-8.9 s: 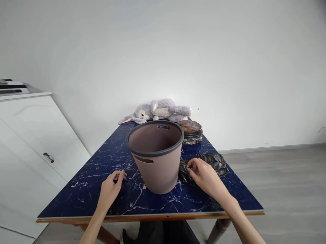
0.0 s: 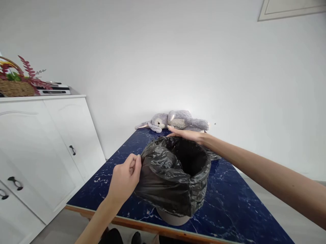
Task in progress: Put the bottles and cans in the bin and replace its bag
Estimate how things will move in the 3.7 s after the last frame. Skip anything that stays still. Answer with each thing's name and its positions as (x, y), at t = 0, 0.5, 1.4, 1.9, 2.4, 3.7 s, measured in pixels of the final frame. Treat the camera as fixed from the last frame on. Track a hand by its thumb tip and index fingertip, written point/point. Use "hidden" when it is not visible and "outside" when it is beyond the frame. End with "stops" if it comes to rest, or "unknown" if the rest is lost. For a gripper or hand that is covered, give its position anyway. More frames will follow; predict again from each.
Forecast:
mauve plastic bin with dark rim: (188, 167) (197, 179) (227, 169) (234, 165) stops
black trash bag: (173, 173) (195, 178) (226, 160) (235, 161) stops
left hand: (141, 159)/(138, 170) (146, 174)/(145, 184) (150, 177)/(148, 187) (149, 177)/(147, 186) (148, 178)/(147, 185) (146, 183)/(136, 188)

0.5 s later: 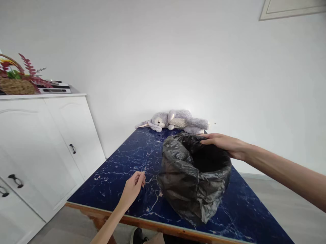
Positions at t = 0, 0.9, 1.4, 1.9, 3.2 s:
mauve plastic bin with dark rim: (196, 178) (226, 167) (233, 163) stops
black trash bag: (195, 176) (225, 158) (234, 159) stops
left hand: (146, 172)/(145, 182) (149, 175)/(147, 184) (149, 175)/(147, 184) (148, 175)/(146, 183) (146, 181)/(136, 186)
right hand: (199, 144)/(192, 139) (224, 160)/(221, 138) (202, 214)/(190, 209) (208, 202)/(214, 214) (208, 199)/(216, 209)

